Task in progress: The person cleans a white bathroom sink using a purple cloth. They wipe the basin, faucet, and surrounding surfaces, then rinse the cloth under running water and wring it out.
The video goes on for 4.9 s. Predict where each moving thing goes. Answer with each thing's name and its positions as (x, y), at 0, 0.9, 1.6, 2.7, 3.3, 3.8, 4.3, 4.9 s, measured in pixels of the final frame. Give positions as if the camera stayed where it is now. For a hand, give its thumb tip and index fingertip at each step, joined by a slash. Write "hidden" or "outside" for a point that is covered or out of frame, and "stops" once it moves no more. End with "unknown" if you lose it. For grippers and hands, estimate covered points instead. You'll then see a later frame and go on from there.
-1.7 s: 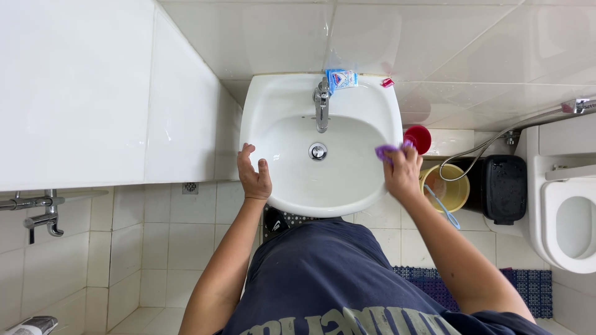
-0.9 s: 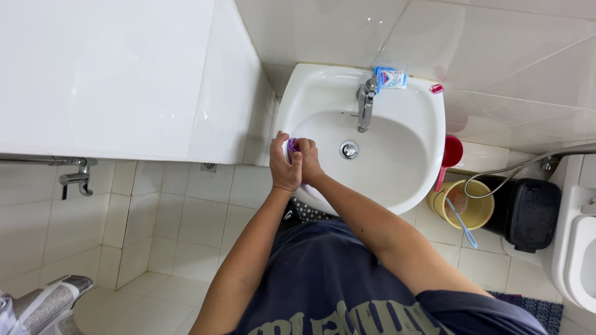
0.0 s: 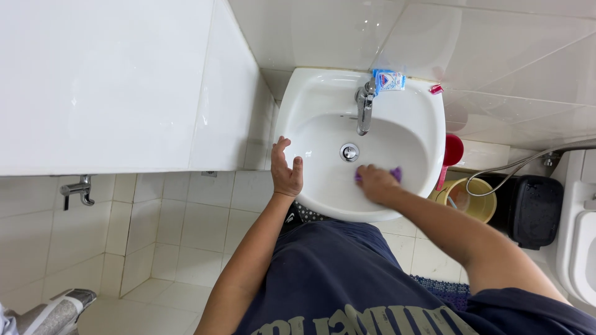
purple cloth: (380, 175) (294, 148) (317, 112) (305, 159) (311, 70) (325, 79) (285, 112) (335, 195)
left hand: (300, 157)/(288, 139) (301, 158)/(288, 137) (302, 157)/(288, 140) (300, 158)/(286, 139) (297, 161)/(279, 140) (296, 160)/(279, 140) (279, 156)/(264, 137) (322, 169)/(312, 143)
right hand: (357, 180)/(364, 174) (291, 157)/(293, 147) (318, 138)/(309, 136) (303, 170)/(307, 154) (310, 84)/(304, 79) (313, 91)/(306, 79) (277, 124)/(270, 114) (334, 203)/(329, 191)

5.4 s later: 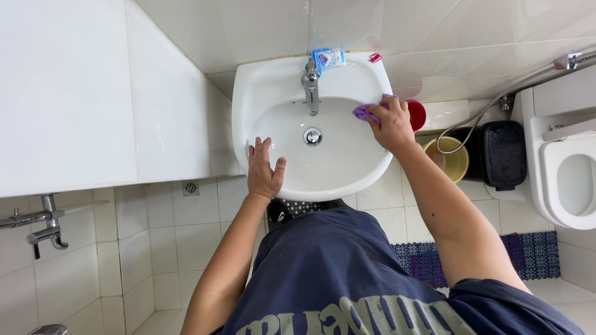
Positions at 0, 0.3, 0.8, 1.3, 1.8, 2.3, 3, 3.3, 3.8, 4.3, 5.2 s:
purple cloth: (370, 111) (378, 143) (351, 79) (378, 114) (376, 119) (374, 120) (352, 125) (309, 138) (295, 123) (304, 131) (285, 144)
left hand: (285, 158)/(269, 139) (286, 156)/(269, 138) (289, 159)/(269, 141) (294, 153)/(284, 141) (324, 88)/(312, 98) (338, 77)/(324, 95) (316, 116)/(317, 117) (293, 109)/(305, 115) (290, 122)/(290, 118) (301, 120)/(297, 119) (285, 132)/(284, 116)
right hand: (370, 120)/(367, 110) (376, 156)/(377, 145) (335, 90)/(334, 79) (378, 127)/(377, 117) (378, 136)/(371, 126) (376, 134)/(370, 124) (346, 134)/(349, 114) (313, 128)/(310, 120) (309, 115)/(299, 114) (305, 128)/(311, 120) (300, 145)/(298, 137)

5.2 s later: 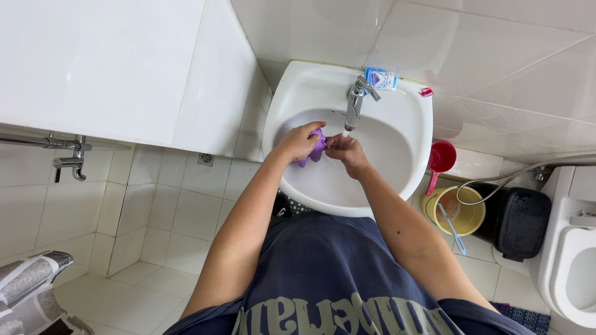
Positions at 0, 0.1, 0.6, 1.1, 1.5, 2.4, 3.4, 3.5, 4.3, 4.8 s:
purple cloth: (315, 147) (316, 142) (324, 144) (320, 143) (308, 151) (359, 147) (316, 130) (313, 123) (330, 122) (333, 135)
left hand: (319, 136)/(322, 121) (318, 133)/(326, 119) (320, 138)/(320, 131) (307, 141)/(313, 137) (304, 148)/(302, 143) (350, 138)/(349, 126) (318, 126)/(317, 110) (323, 132)/(315, 105) (352, 122)/(339, 126) (342, 104)/(328, 123)
right hand: (328, 153)/(329, 145) (323, 155)/(323, 143) (331, 147)/(335, 145) (332, 149)/(330, 144) (327, 157)/(328, 152) (371, 150)/(374, 144) (324, 139)/(321, 117) (331, 142)/(334, 107) (321, 127)/(321, 124) (316, 132)/(321, 127)

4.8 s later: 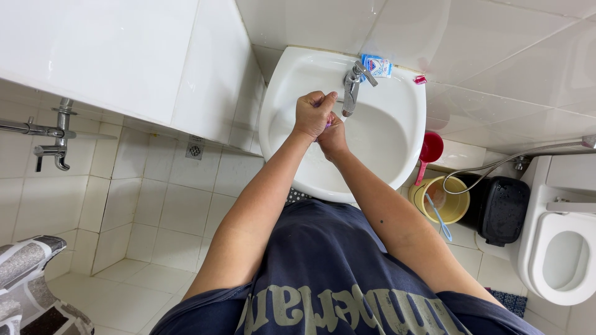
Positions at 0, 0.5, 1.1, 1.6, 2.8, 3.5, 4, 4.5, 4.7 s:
purple cloth: (327, 125) (324, 127) (324, 124) (324, 127) (347, 135) (312, 130) (335, 135) (333, 139) (329, 126)
left hand: (336, 93)/(322, 112) (332, 93)/(321, 109) (330, 92)/(317, 107) (333, 93)/(319, 107) (348, 109)/(343, 115) (314, 105)/(310, 103) (344, 116)/(340, 106) (336, 106)/(336, 114) (322, 99)/(326, 102)
right hand: (309, 122)/(315, 117) (308, 129)/(314, 123) (308, 121)/(314, 121) (308, 124)/(310, 125) (356, 128)/(344, 128) (345, 116)/(340, 118) (366, 99)/(356, 103) (351, 120)/(336, 124) (348, 117)/(334, 120)

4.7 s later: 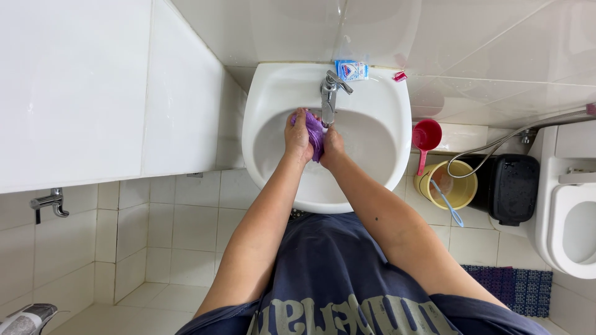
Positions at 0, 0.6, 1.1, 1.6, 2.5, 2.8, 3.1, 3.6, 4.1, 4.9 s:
purple cloth: (314, 133) (320, 147) (315, 147) (319, 142) (321, 147) (292, 134) (286, 138) (287, 137) (300, 121) (293, 113)
chrome faucet handle: (341, 83) (341, 83) (341, 83) (341, 83) (341, 83) (341, 83) (336, 78) (325, 82) stops
left hand: (301, 108)/(307, 110) (313, 120)/(308, 119) (307, 119)/(304, 120) (320, 116)/(313, 114) (323, 117)/(323, 119) (283, 116)/(286, 113) (275, 117)/(278, 113) (280, 118)/(278, 111) (283, 101)/(292, 103) (302, 95)/(296, 111)
right hand: (332, 120)/(319, 125) (343, 108)/(330, 114) (342, 122)/(330, 124) (337, 116)/(330, 116) (325, 128)/(318, 124) (330, 126)/(322, 124) (348, 84)/(348, 81) (323, 117)/(329, 92) (300, 128)/(314, 108) (290, 137)/(294, 129)

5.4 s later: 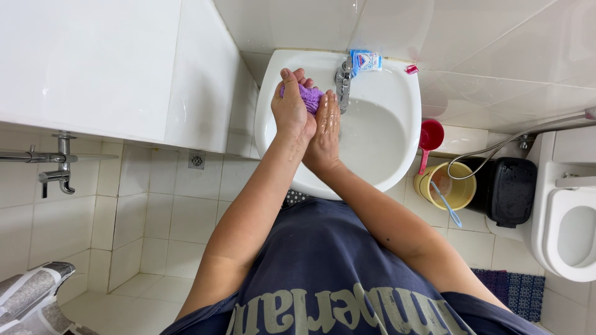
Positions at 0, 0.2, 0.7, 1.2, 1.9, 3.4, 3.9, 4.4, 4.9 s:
purple cloth: (308, 97) (311, 99) (308, 99) (313, 110) (303, 114) (326, 143) (334, 140) (326, 125) (334, 134)
left hand: (283, 70)/(301, 75) (286, 80)/(298, 79) (303, 59)/(308, 90) (320, 78)/(311, 110) (310, 111)/(300, 93) (328, 110)/(317, 106) (335, 114)/(326, 113) (315, 102)/(315, 112) (329, 109)/(325, 113)
right hand: (295, 127)/(323, 99) (310, 101)/(326, 82) (296, 100)/(307, 97) (305, 128)/(304, 120) (342, 89)/(346, 80) (338, 121)/(320, 125) (336, 143)/(336, 137) (326, 142)/(343, 112) (333, 146)/(344, 132)

